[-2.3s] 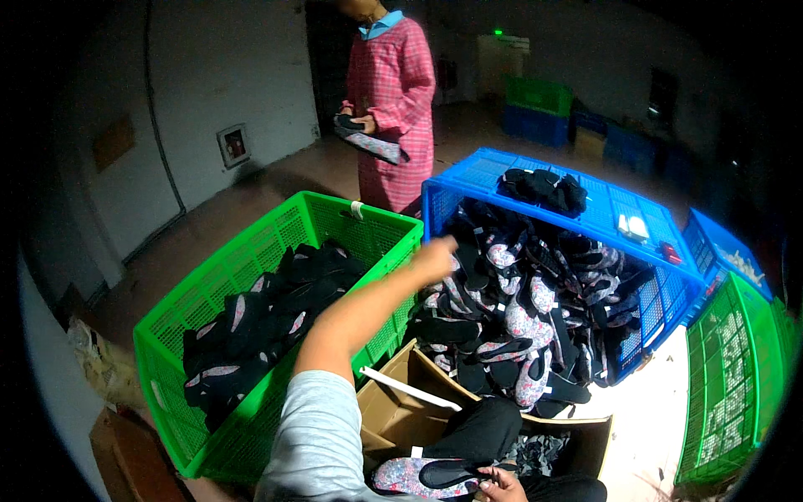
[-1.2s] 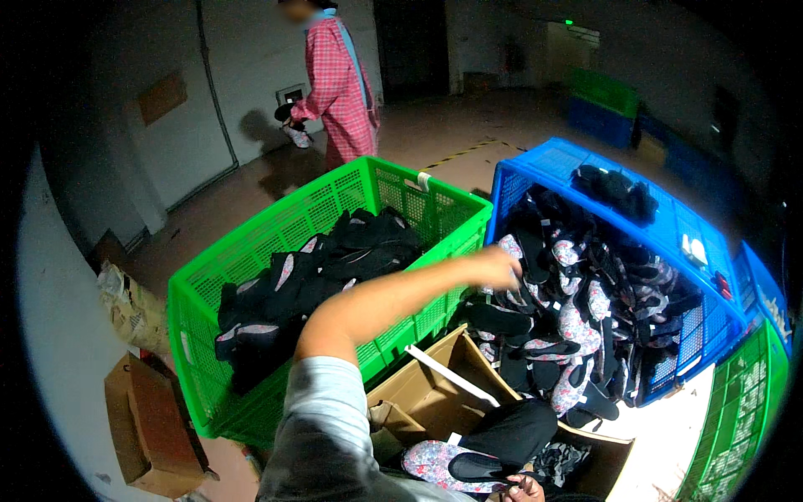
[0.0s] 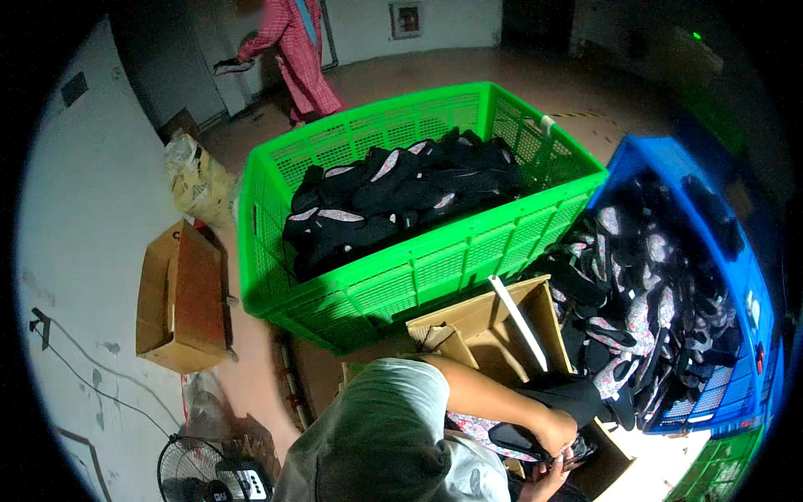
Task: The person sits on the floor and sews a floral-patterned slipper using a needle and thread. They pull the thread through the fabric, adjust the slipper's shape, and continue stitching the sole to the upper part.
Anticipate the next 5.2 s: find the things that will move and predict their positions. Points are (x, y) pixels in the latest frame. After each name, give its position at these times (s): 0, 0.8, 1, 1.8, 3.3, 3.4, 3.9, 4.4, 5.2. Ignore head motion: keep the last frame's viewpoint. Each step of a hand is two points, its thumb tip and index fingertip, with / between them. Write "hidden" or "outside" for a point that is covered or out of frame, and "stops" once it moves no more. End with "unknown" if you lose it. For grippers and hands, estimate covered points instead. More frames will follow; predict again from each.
floral slipper with black sole: (499, 437) (500, 437) (488, 439) (511, 426) stops
small thread snips: hidden hidden hidden (583, 465) (559, 457) (559, 457) (565, 454) stops
right hand: (562, 454)/(564, 444) (561, 454)/(562, 452) (559, 456)/(559, 457) (571, 453)/(574, 450) (557, 461)/(550, 461) stops

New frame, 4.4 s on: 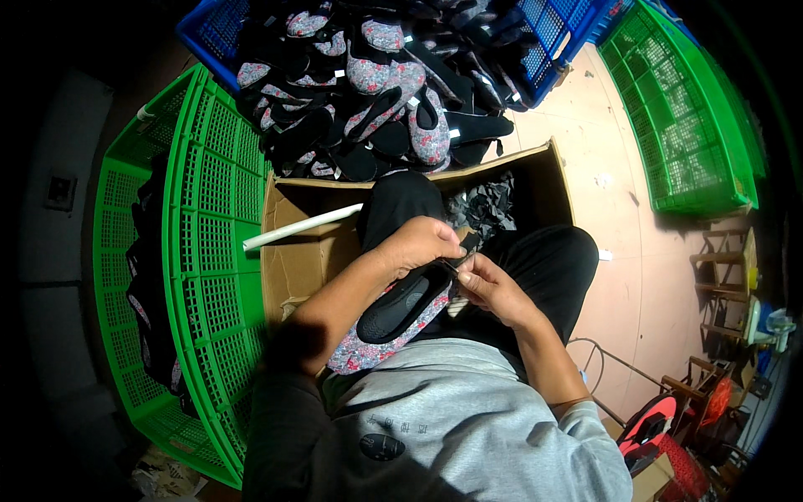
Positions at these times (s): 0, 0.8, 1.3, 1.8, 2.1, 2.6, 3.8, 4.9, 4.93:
small thread snips: (467, 260) (468, 259) (467, 268) (465, 280) (460, 279) (458, 278) (452, 263) (472, 254) (472, 254)
left hand: (462, 254)/(460, 251) (462, 251)/(458, 251) (456, 225)/(455, 224) (438, 235)/(448, 232) (425, 258)/(447, 251) (437, 240)/(439, 236) (429, 249)/(426, 251) (426, 258)/(427, 251) (426, 260)/(426, 254)
right hand: (460, 273)/(462, 278) (460, 272)/(464, 277) (475, 271)/(474, 280) (472, 282)/(469, 288) (466, 282)/(464, 288) (465, 280)/(462, 287) (449, 273)/(455, 266) (480, 259)/(470, 261) (481, 259)/(471, 261)

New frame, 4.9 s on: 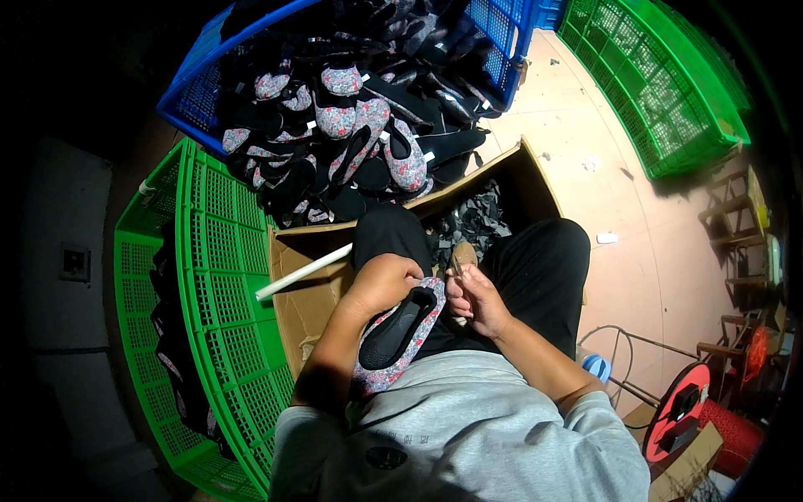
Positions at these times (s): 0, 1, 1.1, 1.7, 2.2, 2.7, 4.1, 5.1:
floral slipper with black sole: (399, 333) (401, 331) (399, 332) (400, 333) (402, 333) (401, 332) (421, 284) (413, 327)
small thread snips: (457, 269) (457, 269) (457, 269) (434, 296) (430, 296) (440, 285) (449, 222) (440, 273)
left hand: (416, 282)/(416, 276) (409, 257)/(414, 251) (414, 276)/(422, 265) (410, 288)/(416, 279) (413, 284)/(415, 277) (416, 286)/(416, 274) (414, 256)/(412, 241) (407, 304)/(407, 300)
right hand: (466, 272)/(458, 275) (465, 272)/(459, 278) (466, 272)/(460, 277) (443, 302)/(438, 294) (434, 308)/(433, 298) (444, 288)/(443, 288) (454, 242)/(442, 211) (444, 295)/(430, 283)

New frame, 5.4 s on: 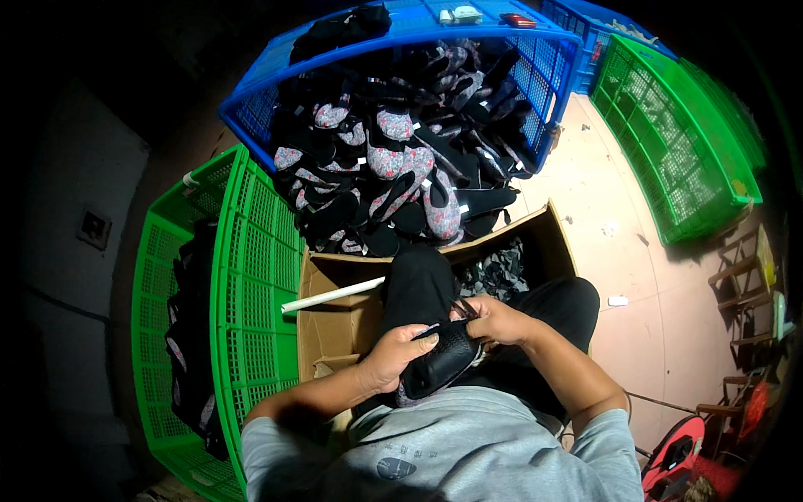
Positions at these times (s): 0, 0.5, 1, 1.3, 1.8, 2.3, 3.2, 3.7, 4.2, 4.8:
floral slipper with black sole: (438, 358) (437, 355) (432, 339) (392, 303) (387, 301) (402, 316) (414, 298) (423, 331) (421, 334) (432, 324)
small thread snips: (467, 309) (460, 306) (462, 312) (464, 315) (466, 320) (485, 315) (486, 298) (484, 304) stops
left hand: (435, 338)/(445, 338) (423, 325)/(449, 326) (409, 308)/(437, 302) (341, 283)/(362, 265) (335, 284)/(355, 269) (303, 291)/(321, 278) (414, 319)/(428, 299) (411, 329)/(405, 323) (411, 329)/(409, 322) (415, 336)/(412, 317)
right hand: (466, 337)/(455, 329) (449, 326)/(442, 319) (442, 300)/(436, 298) (450, 323)/(439, 337) (448, 333)/(443, 312) (460, 331)/(461, 313) (472, 304)/(469, 310) (471, 307)/(471, 323) (470, 309)/(471, 325) (483, 303)/(478, 324)

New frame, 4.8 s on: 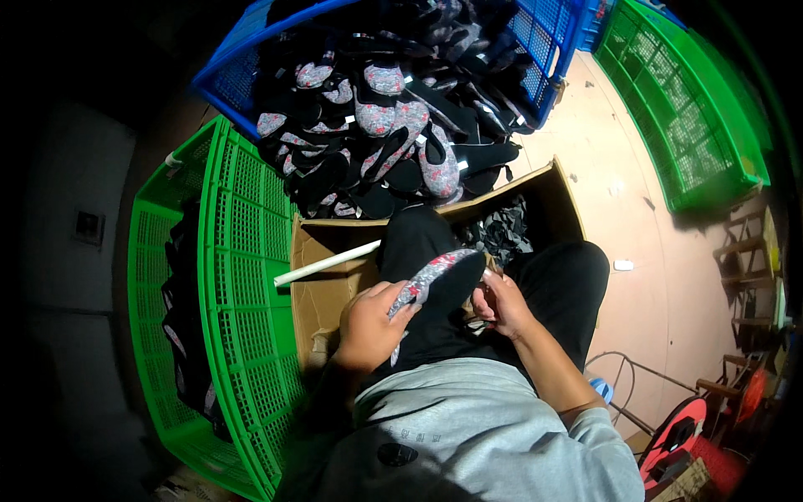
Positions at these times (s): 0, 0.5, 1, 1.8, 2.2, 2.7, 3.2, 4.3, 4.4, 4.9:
floral slipper with black sole: (430, 295) (436, 282) (416, 314) (416, 312) (416, 313) (417, 313) (433, 286) (484, 269) (481, 274) (463, 287)
small thread snips: (492, 271) (520, 260) (487, 272) (470, 276) (495, 263) (501, 264) hidden hidden hidden hidden
left hand: (413, 309)/(408, 288) (414, 297)/(405, 273) (402, 312)/(396, 299) (404, 311)/(396, 294) (403, 310)/(395, 293) (401, 308)/(396, 294) (418, 306)/(436, 280) (479, 272)/(484, 268) (472, 276)/(475, 274) (449, 285)/(452, 285)
right hand: (486, 269)/(481, 292) (499, 264)/(491, 257) (466, 283)/(465, 278) (458, 279)/(461, 269) (474, 266)/(476, 267) (480, 267)/(481, 264) (511, 251)/(473, 261) (507, 314)/(507, 287) (499, 323)/(495, 294) (475, 336)/(467, 306)

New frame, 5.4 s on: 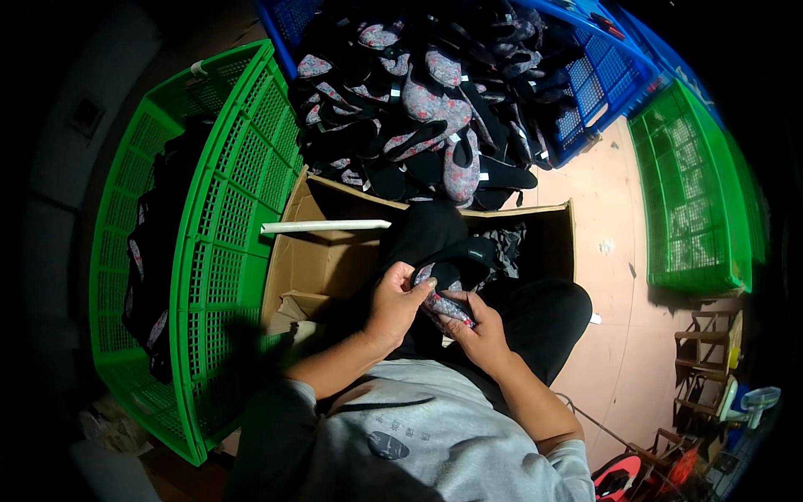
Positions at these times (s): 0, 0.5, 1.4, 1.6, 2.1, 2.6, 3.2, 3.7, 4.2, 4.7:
floral slipper with black sole: (447, 286) (431, 267) (432, 245) (431, 244) (433, 247) (436, 246) (442, 255) (434, 268) (431, 280) (431, 267)
small thread snips: hidden hidden (467, 220) (464, 220) (465, 237) (460, 240) (464, 256) stops
left hand: (431, 283)/(422, 282) (418, 247)/(411, 251) (425, 273)/(414, 263) (421, 271)/(414, 261) (426, 276)/(420, 269) (436, 272)/(421, 276) (427, 271)/(419, 266) (399, 256)/(404, 247) (421, 300)/(431, 276) (424, 259)/(434, 239)
right hand: (447, 320)/(450, 297) (430, 257)/(437, 250) (439, 224)/(439, 222) (438, 223)/(436, 222) (442, 234)/(445, 231) (439, 233)/(449, 230) (445, 249)/(451, 243) (490, 257)/(494, 247) (445, 271)/(456, 263) (442, 271)/(451, 259)

